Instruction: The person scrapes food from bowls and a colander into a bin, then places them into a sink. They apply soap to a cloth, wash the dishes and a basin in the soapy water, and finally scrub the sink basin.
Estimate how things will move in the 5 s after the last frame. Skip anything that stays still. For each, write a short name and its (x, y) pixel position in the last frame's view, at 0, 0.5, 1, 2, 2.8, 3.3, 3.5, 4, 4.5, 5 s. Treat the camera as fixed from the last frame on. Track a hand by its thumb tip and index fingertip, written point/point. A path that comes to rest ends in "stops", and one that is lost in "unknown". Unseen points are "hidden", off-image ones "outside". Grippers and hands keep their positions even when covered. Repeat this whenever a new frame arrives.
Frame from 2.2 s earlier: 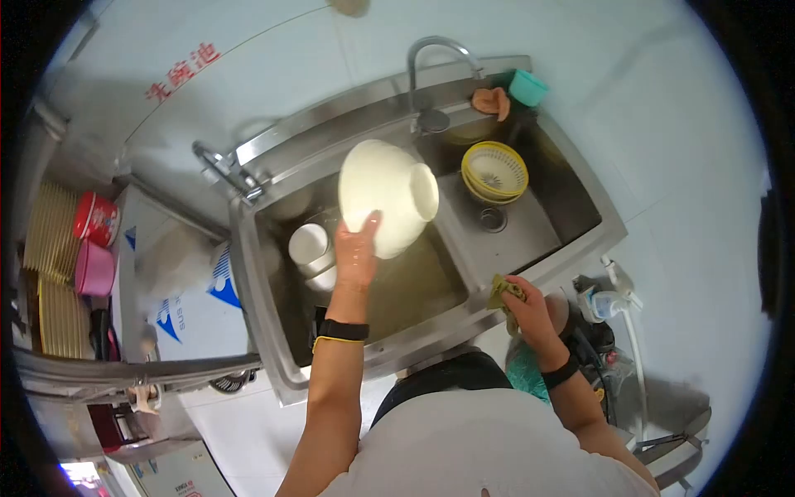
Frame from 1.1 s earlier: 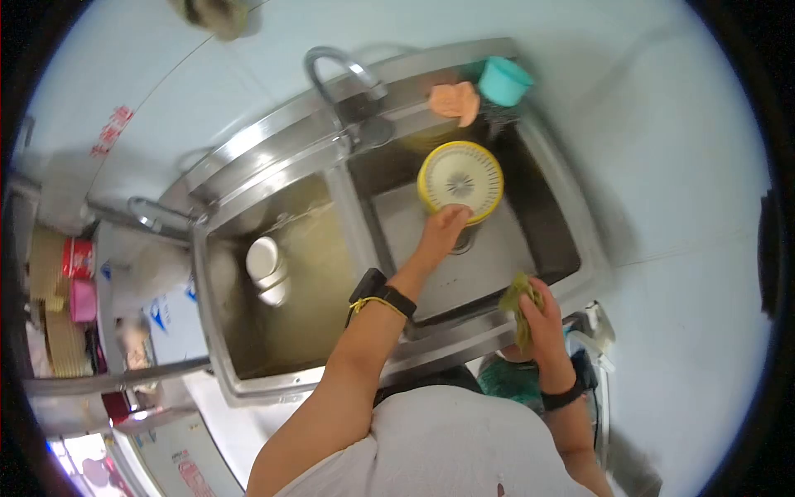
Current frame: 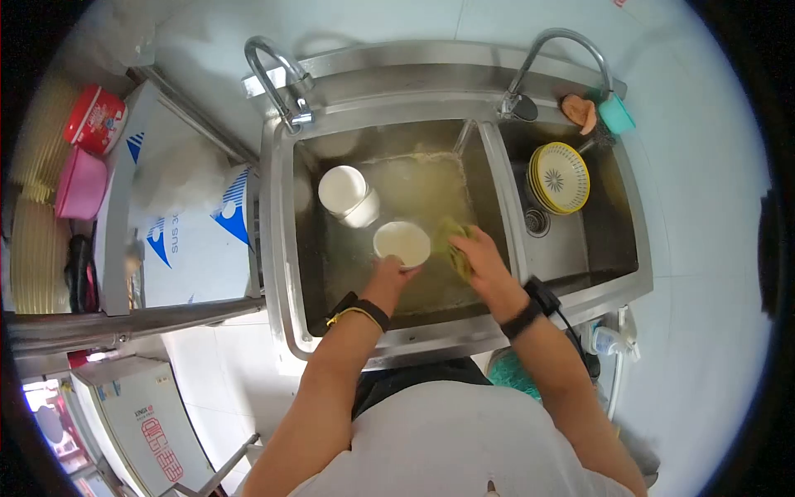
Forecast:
green dishcloth: (455, 246) (407, 241) (441, 236) (557, 255) (562, 260) (550, 235) (520, 239) (492, 266) (434, 227) (447, 234)
white bowl: (401, 244) (422, 232) (390, 215) (529, 210) (537, 256) stops
white bowl: (343, 189) (343, 189) (343, 189) (343, 189) (343, 189) (359, 218) (385, 234) (438, 262) (450, 240) (422, 226)
left hand: (400, 257)/(388, 250) (415, 258)/(406, 226) (389, 237)/(382, 218) (507, 217)/(498, 216) (352, 207)/(352, 217) (338, 220)/(334, 219) (360, 240)/(355, 233) (426, 265)/(416, 248) (440, 256)/(446, 241) (409, 228)/(394, 217)
right hand: (453, 237)/(451, 228) (406, 248)/(400, 235) (452, 249)/(444, 242) (552, 228)/(539, 227) (549, 254)/(557, 255) (542, 227)/(539, 229) (515, 236)/(510, 234) (494, 266)/(489, 251) (427, 246)/(425, 227) (411, 240)/(402, 227)

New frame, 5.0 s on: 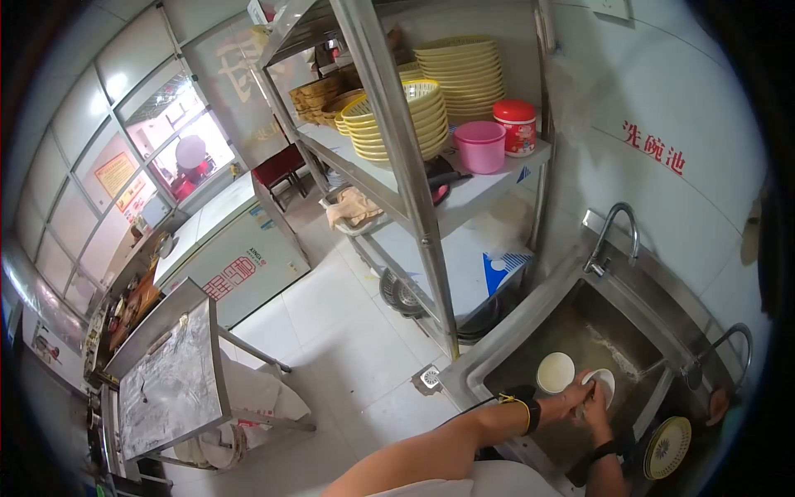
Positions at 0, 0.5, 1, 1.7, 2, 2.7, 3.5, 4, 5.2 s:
green dishcloth: (602, 407) (609, 416) (638, 393) (623, 454) (640, 494) (619, 446) (582, 381) (599, 379) (628, 394)
white bowl: (599, 388) (595, 382) (621, 417) (643, 420) (646, 465) (612, 482) stops
white bowl: (555, 373) (555, 373) (555, 373) (555, 373) (555, 373) (544, 370) (596, 393) (595, 385) (611, 419)
left hand: (593, 382)/(589, 370) (588, 389)/(591, 387) (606, 426)/(604, 428) (637, 407)/(626, 406) (592, 395)/(585, 398) (538, 374)/(531, 370) (581, 403)/(591, 379) (579, 393)/(597, 365) (597, 423)/(595, 426)
right hand: (584, 391)/(586, 380) (604, 431)/(606, 421) (645, 395)/(638, 390) (643, 435)/(639, 428) (647, 478)/(645, 475) (620, 491)/outside (580, 388)/(586, 381) (597, 394)/(598, 388) (641, 397)/(630, 392)

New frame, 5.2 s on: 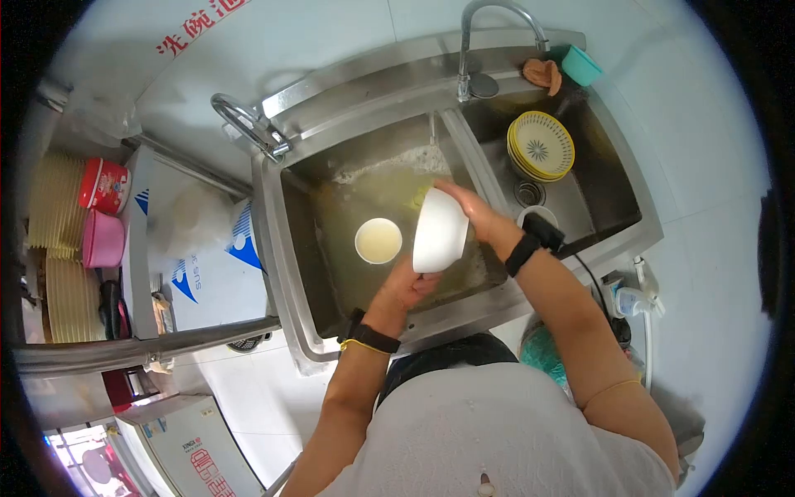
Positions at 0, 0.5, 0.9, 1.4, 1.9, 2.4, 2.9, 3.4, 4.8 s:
green dishcloth: (422, 199) (449, 261) (557, 226) (553, 215) (548, 204) (397, 202) (394, 225) (404, 223) (579, 225)
white bowl: (440, 231) (425, 211) (523, 204) (540, 230) stops
white bowl: (378, 241) (378, 241) (378, 241) (378, 241) (392, 240) (422, 225) (396, 214) (420, 204) (542, 214)
left hand: (434, 249)/(435, 254) (418, 221)/(411, 220) (424, 248)/(422, 256) (374, 276)/(370, 272) (398, 248)/(397, 243) (408, 238)/(393, 220) (381, 239)/(363, 211) (405, 233)/(414, 228) (448, 237)/(448, 236)
right hand: (438, 185)/(423, 193) (447, 229)/(437, 220) (537, 209)/(530, 202) (561, 231)/(559, 224) (544, 195)/(542, 204) (396, 214)/(399, 201) (404, 235)/(397, 230) (407, 253)/(400, 235) (565, 212)/(560, 212)

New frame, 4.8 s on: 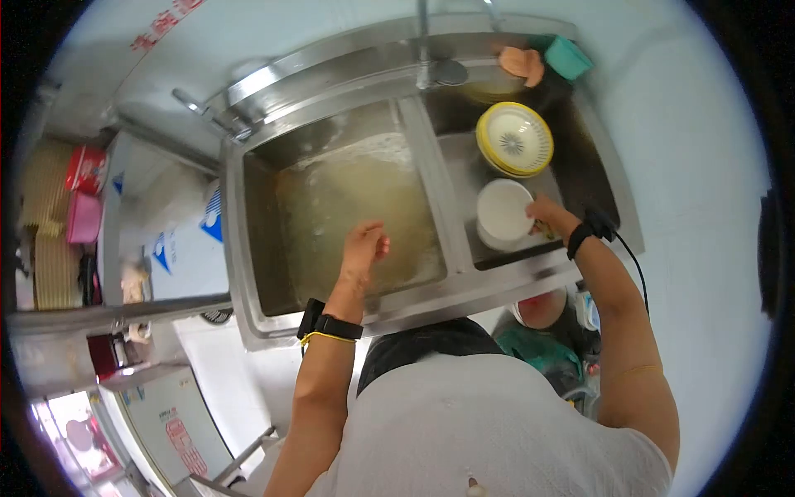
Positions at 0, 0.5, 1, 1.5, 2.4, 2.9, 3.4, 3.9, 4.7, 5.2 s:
green dishcloth: (543, 226) (526, 215) (390, 211) (406, 271) (408, 267) (408, 268) (407, 269) (374, 222) (416, 172) (362, 229)
bunch of black chopsticks: hidden hidden hidden hidden hidden (353, 237) (344, 234) (381, 230) (447, 221) hidden
left hand: (383, 228)/(387, 226) (359, 249)/(362, 243) (296, 241)/(294, 234) (336, 232)/(334, 231) (363, 217)/(359, 216) (355, 244)/(355, 245) (354, 247)/(350, 253) (384, 258)/(382, 255) (476, 249)/(468, 234) (271, 288)/(271, 278)
right hand: (527, 211)/(523, 210) (514, 211)/(525, 214) (395, 220)/(392, 210) (410, 274)/(406, 259) (415, 273)/(407, 256) (412, 274)/(408, 255) (408, 270)/(407, 253) (369, 213)/(362, 211) (406, 149)/(405, 140) (356, 233)/(348, 216)

